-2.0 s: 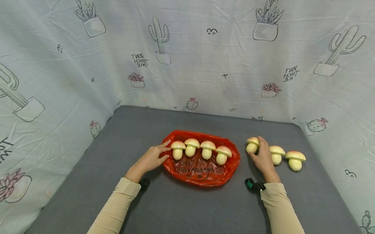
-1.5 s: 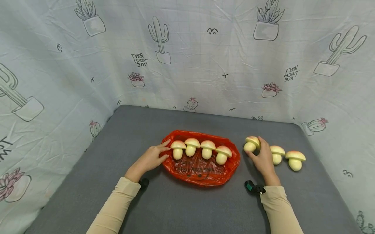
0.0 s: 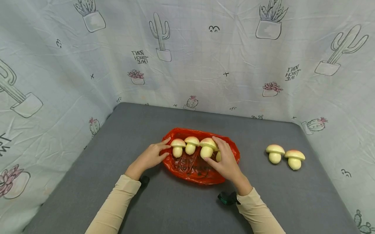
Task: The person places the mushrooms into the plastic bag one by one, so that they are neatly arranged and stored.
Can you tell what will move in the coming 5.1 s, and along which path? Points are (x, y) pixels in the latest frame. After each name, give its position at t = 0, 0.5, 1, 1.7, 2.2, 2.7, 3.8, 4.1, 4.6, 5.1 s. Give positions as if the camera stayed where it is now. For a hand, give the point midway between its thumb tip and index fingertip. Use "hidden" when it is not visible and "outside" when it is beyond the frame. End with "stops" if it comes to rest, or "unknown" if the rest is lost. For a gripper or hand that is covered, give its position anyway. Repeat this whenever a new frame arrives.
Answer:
cream toy mushroom with pink cap: (208, 148) (188, 157) (182, 161) stops
right hand: (207, 149) (186, 157) (179, 162) (180, 163) (186, 159) (202, 153) (266, 148) (280, 147) (296, 153) (296, 156)

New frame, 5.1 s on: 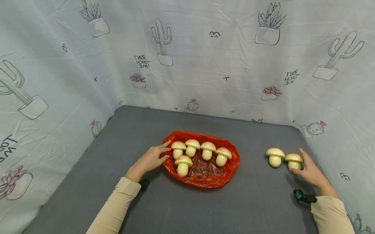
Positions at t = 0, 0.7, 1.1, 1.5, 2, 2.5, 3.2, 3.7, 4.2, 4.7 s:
cream toy mushroom with pink cap: (294, 162) (297, 162) (299, 161) (294, 157) (268, 155) (238, 159) (205, 165) (199, 167) stops
right hand: (296, 159) (299, 161) (302, 160) (295, 155) (268, 155) (238, 158) (202, 164) (196, 167) (197, 167) (209, 162)

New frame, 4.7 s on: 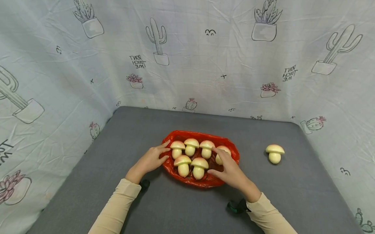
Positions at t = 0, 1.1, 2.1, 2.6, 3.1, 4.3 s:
cream toy mushroom with pink cap: (275, 153) (275, 153) (274, 153) (265, 154) (248, 158) (215, 172)
right hand: (209, 161) (276, 149) (275, 153) (266, 154) (248, 158) (215, 172)

